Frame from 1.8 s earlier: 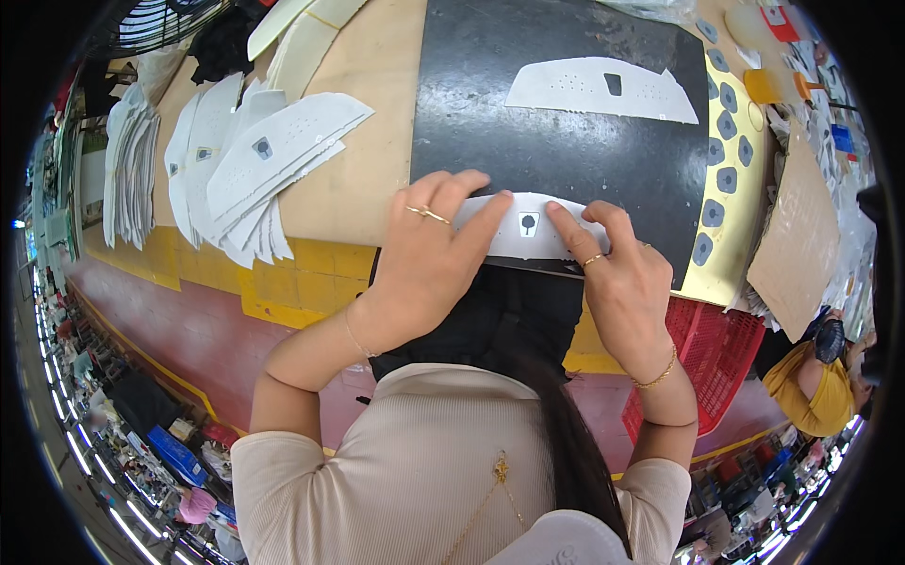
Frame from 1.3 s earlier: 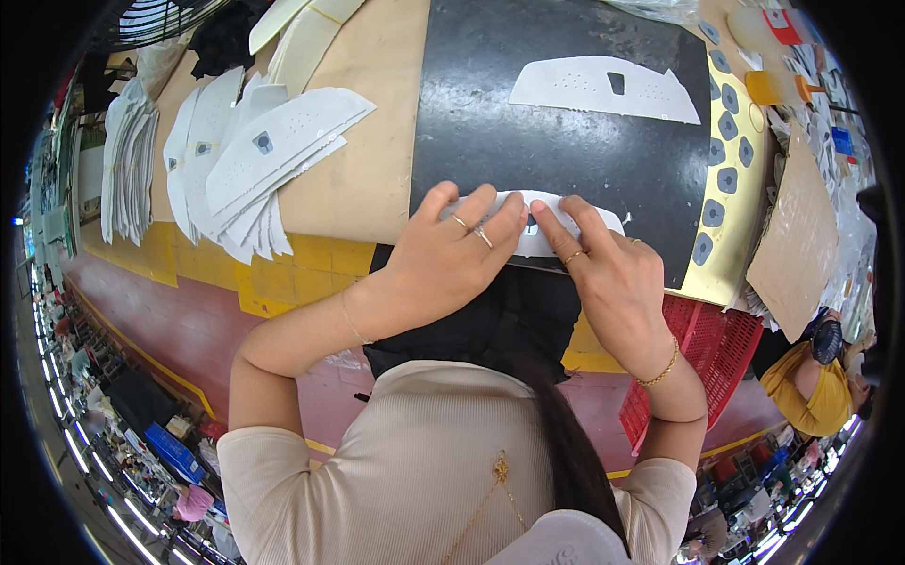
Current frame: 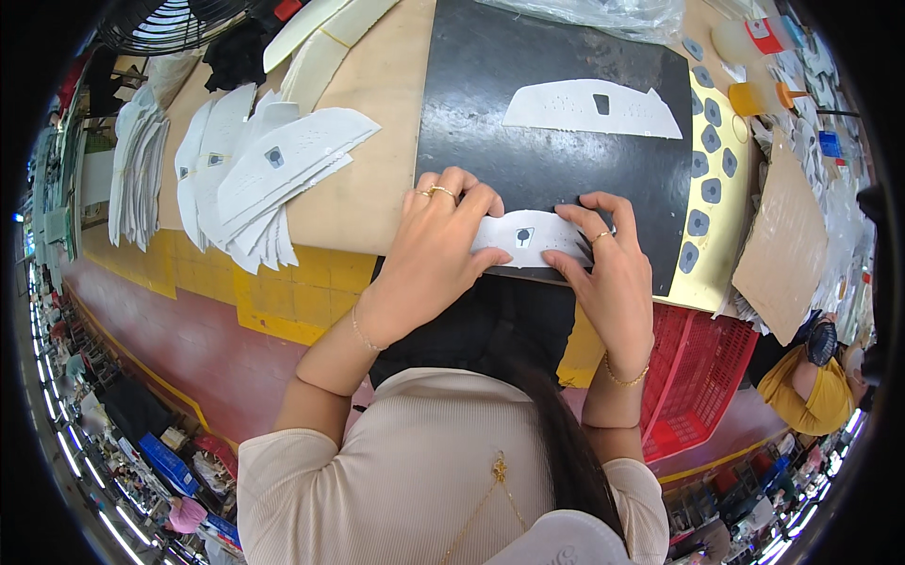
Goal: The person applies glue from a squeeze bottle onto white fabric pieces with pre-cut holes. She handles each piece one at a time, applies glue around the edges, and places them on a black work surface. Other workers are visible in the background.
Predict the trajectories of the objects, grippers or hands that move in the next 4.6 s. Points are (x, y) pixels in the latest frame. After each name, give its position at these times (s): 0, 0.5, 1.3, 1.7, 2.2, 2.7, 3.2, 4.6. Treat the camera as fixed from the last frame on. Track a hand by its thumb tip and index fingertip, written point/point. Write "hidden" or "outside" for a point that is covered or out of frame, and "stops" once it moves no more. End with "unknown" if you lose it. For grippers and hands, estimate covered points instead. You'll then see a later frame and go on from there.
white fabric piece with cut-out: (525, 237) (399, 178) (268, 160) stops
white fabric piece with cut-out: (600, 107) (600, 107) (600, 107) (600, 107) (601, 107) (610, 105) (595, 189) (548, 231)
small grey patch: (699, 164) (699, 164) (699, 164) (699, 164) (696, 163) (693, 185) (558, 211) (550, 227)
dark thread snips: hidden hidden hidden hidden hidden hidden (568, 214) (642, 239)
left hand: (500, 251)/(494, 207) (352, 184)/(349, 166) outside outside (590, 90)/(581, 46) (585, 107)/(580, 81) (583, 187)/(581, 148) (505, 226)/(503, 201)
right hand: (561, 251)/(569, 214) (614, 231)/(621, 213) (683, 146)/(701, 129) (702, 166)/(709, 151) (687, 165)/(705, 161) (697, 185)/(703, 179) (558, 206)/(578, 199) (602, 237)/(610, 227)

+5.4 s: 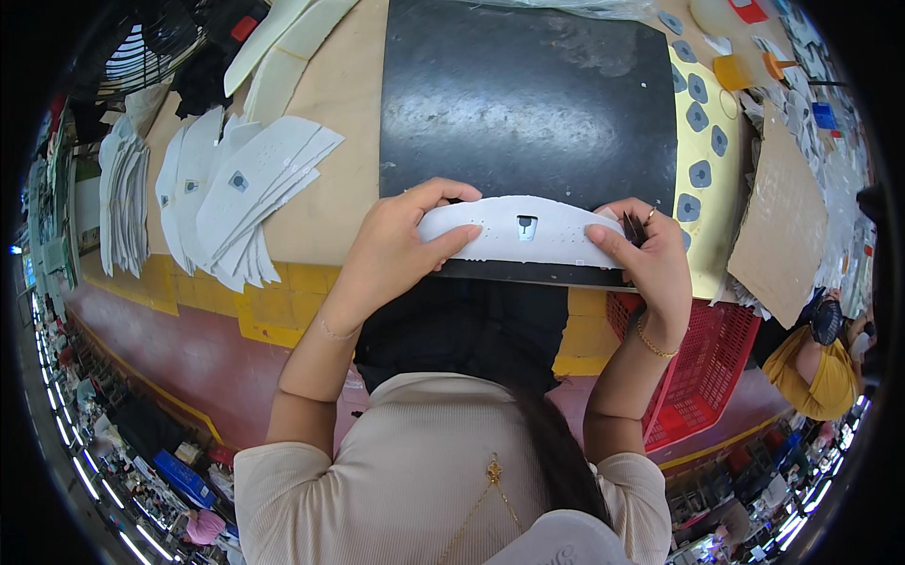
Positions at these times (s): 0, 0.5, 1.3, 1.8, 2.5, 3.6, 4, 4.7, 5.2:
left hand: (475, 231)/(473, 200) (474, 231)/(471, 200) (475, 235)/(471, 207) (474, 230)/(471, 199) (475, 229)/(471, 200) (473, 227)/(473, 196) (473, 247)/(504, 223) (483, 256)/(508, 228) (490, 274)/(512, 238)
right hand: (591, 230)/(597, 223) (590, 228)/(597, 223) (589, 229)/(594, 224) (588, 222)/(593, 217) (588, 223)/(593, 218) (586, 223)/(596, 215) (584, 244)/(567, 222) (572, 254)/(550, 229) (576, 262)/(542, 224)

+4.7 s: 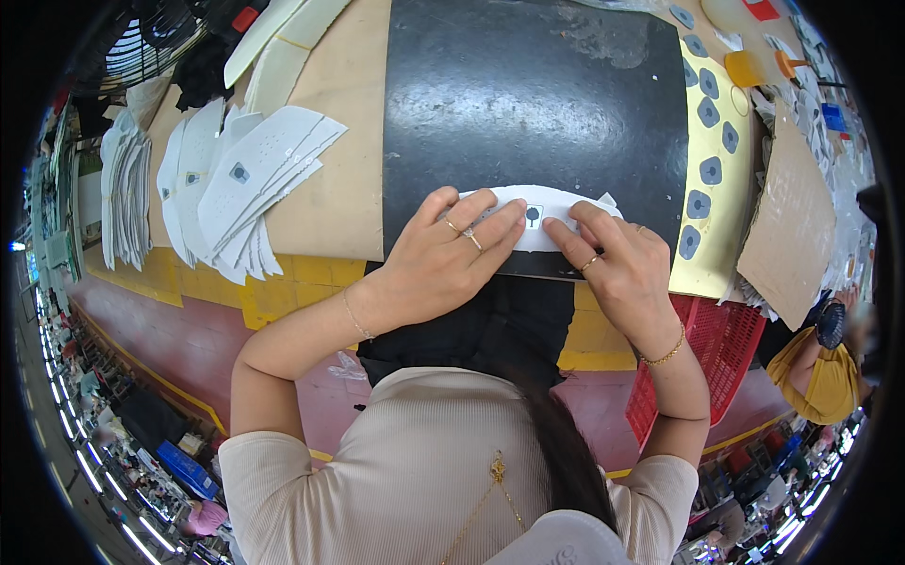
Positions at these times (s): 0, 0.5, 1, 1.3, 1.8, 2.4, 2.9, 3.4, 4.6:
white fabric piece with cut-out: (533, 219) (531, 218) (530, 217) (544, 217) (536, 250) (539, 279) (551, 327) (501, 276) (479, 346)
dark thread snips: hidden hidden hidden (639, 213) (644, 250) (648, 325) (667, 409) (675, 485) (688, 304)
left hand: (489, 250)/(514, 221) (496, 268)/(519, 232) (498, 274)/(527, 245) (557, 277)/(568, 236) (565, 277)/(574, 246) (555, 246)/(565, 255) (593, 278)/(566, 298) (555, 222)/(552, 240) (545, 326)/(547, 322)
right hand: (580, 248)/(558, 223) (584, 257)/(549, 217) (593, 264)/(578, 232) (610, 198)/(620, 192) (634, 236)/(616, 227) (584, 283)/(604, 277) (593, 335)/(615, 354) (606, 442)/(648, 437) (603, 294)/(650, 208)

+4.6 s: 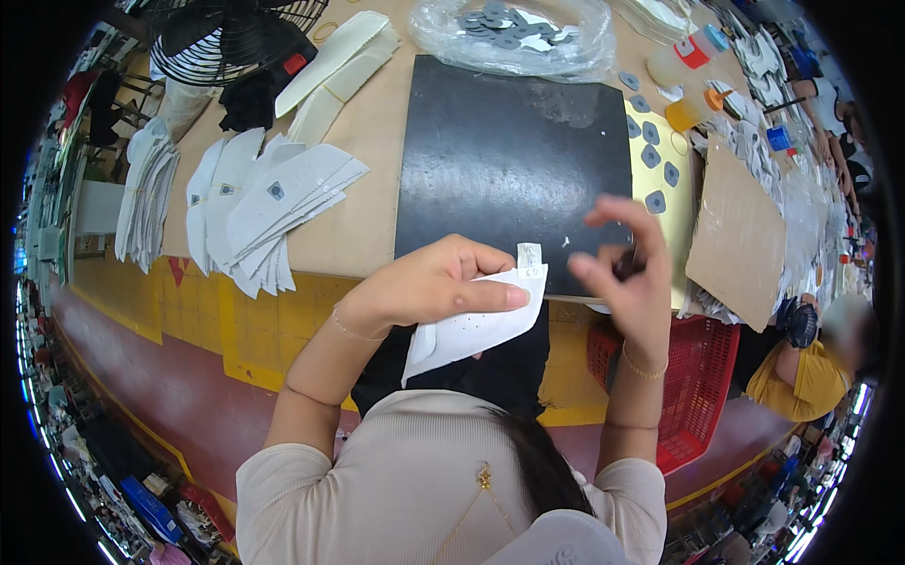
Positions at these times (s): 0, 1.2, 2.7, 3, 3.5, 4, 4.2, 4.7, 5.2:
white fabric piece with cut-out: (474, 322) (269, 199) hidden hidden hidden hidden hidden hidden hidden
dark thread snips: (626, 264) (451, 160) (545, 165) stops
loose stack of white fabric pieces: (286, 212) (280, 210) (276, 168) (383, 173) (492, 198) (504, 209) (491, 207) (477, 203) (477, 203)
rubber-banded bundle of white fabric pieces: hidden hidden hidden hidden hidden hidden (739, 90) (739, 90) (740, 110)
left hand: (524, 296)/(525, 304) (290, 227)/(245, 172) (203, 254)/(225, 222) (266, 185)/(367, 170) (431, 226)/(475, 217) (443, 200)/(463, 202) (409, 189)/(431, 197) (383, 248)/(348, 184) (455, 309)/(456, 271)
right hand: (565, 274)/(589, 206) (446, 181)/(451, 133) (282, 161)/(294, 117) (441, 147)/(425, 118) (553, 176)/(544, 151) (579, 205)/(580, 178) (562, 205)/(573, 183) (749, 126)/(748, 112) (708, 91)/(703, 78)

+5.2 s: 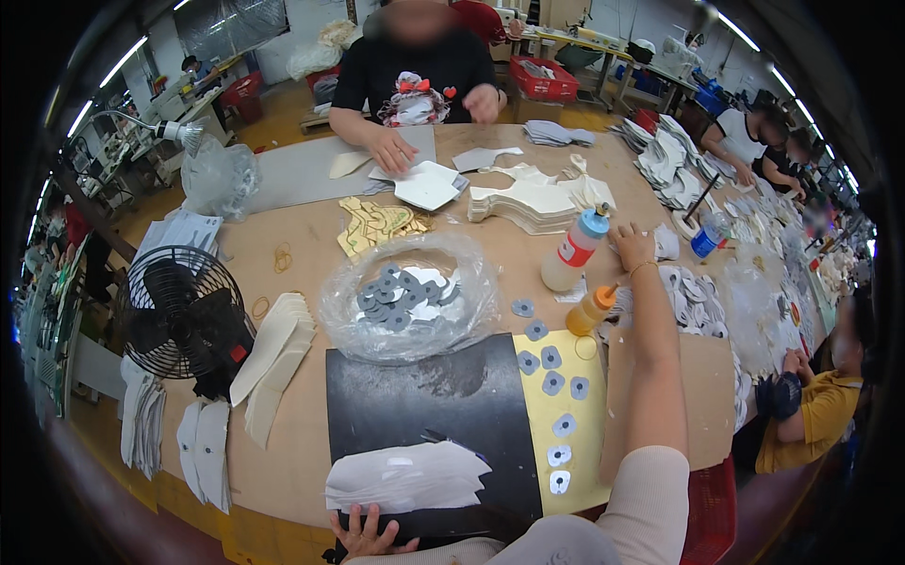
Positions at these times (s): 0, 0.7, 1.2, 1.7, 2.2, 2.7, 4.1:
rubber-banded bundle of white fabric pieces: (658, 243) (701, 202) (498, 437) (256, 536) (284, 523) (154, 431) (167, 447)
small white paper label: hidden hidden hidden (277, 534) (312, 505) (343, 508) hidden
left hand: (406, 541)/(396, 518) (418, 542)/(396, 521) (423, 553)/(314, 507) (225, 522)/(255, 495) (265, 514)/(288, 487) (150, 439)/(157, 424) (396, 497)/(367, 437)
right hand: (622, 245)/(614, 232) (712, 190)/(718, 188) (649, 492)/(674, 382) (278, 550)/(259, 545) (322, 540)/(303, 542) (338, 522)/(325, 521) (554, 360)/(544, 331)

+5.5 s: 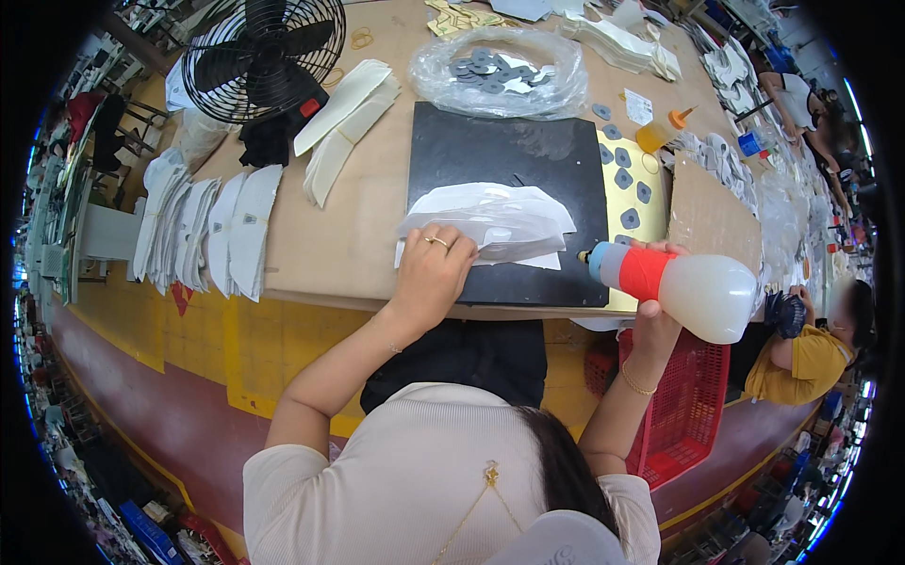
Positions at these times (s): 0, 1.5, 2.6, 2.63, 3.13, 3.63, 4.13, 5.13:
glue squeeze bottle with red band and blue cap: (676, 284) (662, 277) (664, 255) (661, 259) (670, 259) (700, 269) (730, 268) (704, 260)
white fabric piece with white patch backing: (488, 233) (516, 267) (513, 281) (512, 281) (513, 273) (524, 267) (472, 159) (451, 66)
left hand: (473, 257)/(473, 242) (514, 288)/(521, 261) (520, 292)/(536, 260) (521, 291)/(537, 259) (515, 278)/(534, 250) (508, 287)/(524, 247) (451, 183)/(462, 127) (473, 229)/(470, 194)
right hand: (647, 307)/(669, 241) (627, 304)/(639, 226) (592, 303)/(609, 215) (592, 304)/(607, 214) (606, 291)/(615, 209) (658, 310)/(666, 202) (728, 307)/(721, 223) (701, 283)/(686, 224)

